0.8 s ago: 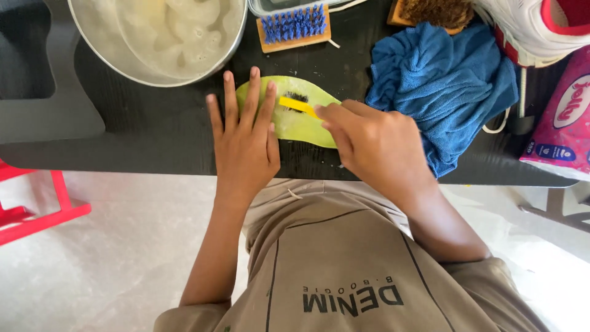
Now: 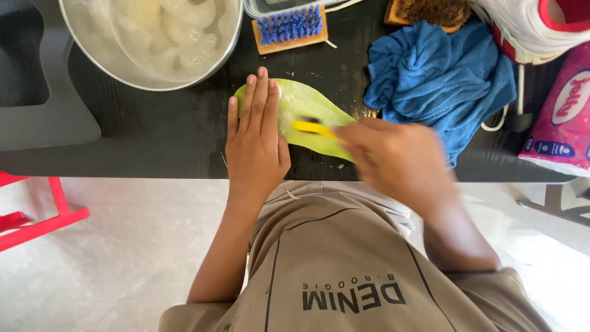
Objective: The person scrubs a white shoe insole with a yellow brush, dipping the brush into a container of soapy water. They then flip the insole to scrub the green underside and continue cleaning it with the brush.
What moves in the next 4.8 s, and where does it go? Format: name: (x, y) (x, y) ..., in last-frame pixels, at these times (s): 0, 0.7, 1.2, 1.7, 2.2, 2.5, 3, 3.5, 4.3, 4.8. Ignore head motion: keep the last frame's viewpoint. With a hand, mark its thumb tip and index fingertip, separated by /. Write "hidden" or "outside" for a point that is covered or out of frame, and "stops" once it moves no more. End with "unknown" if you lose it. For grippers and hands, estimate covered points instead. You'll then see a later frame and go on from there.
yellow cleaning brush: (323, 130) (346, 151) (321, 133) (317, 113) (323, 124) (291, 108) (334, 140) (404, 157) (385, 143) (396, 159)
left hand: (270, 129)/(274, 82) (281, 122)/(276, 81) (281, 122)/(285, 84) (267, 124)/(286, 117) (266, 118)/(261, 86) (261, 119)/(258, 82) (276, 120)/(281, 88) (308, 131)/(293, 86) (289, 135)/(313, 97) (321, 136)/(321, 100)
right hand: (343, 140)/(335, 137) (367, 155)/(355, 151) (341, 140)/(336, 138) (342, 121)/(335, 119) (343, 135)/(342, 141) (308, 118)/(312, 126) (362, 151)/(345, 142) (421, 167)/(412, 157) (406, 155)/(401, 146) (416, 167)/(405, 157)

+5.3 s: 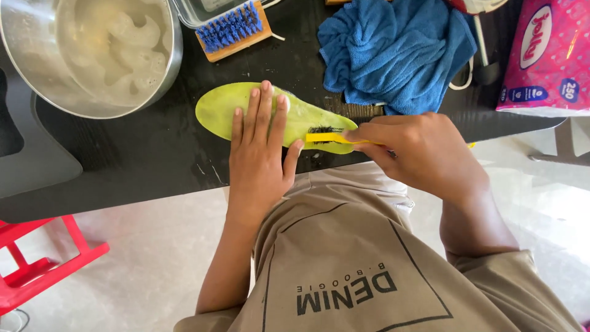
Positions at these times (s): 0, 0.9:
yellow cleaning brush: (339, 137) (315, 41)
left hand: (300, 138)/(284, 96) (318, 116)/(318, 100)
right hand: (360, 142)/(349, 138) (392, 71)/(409, 31)

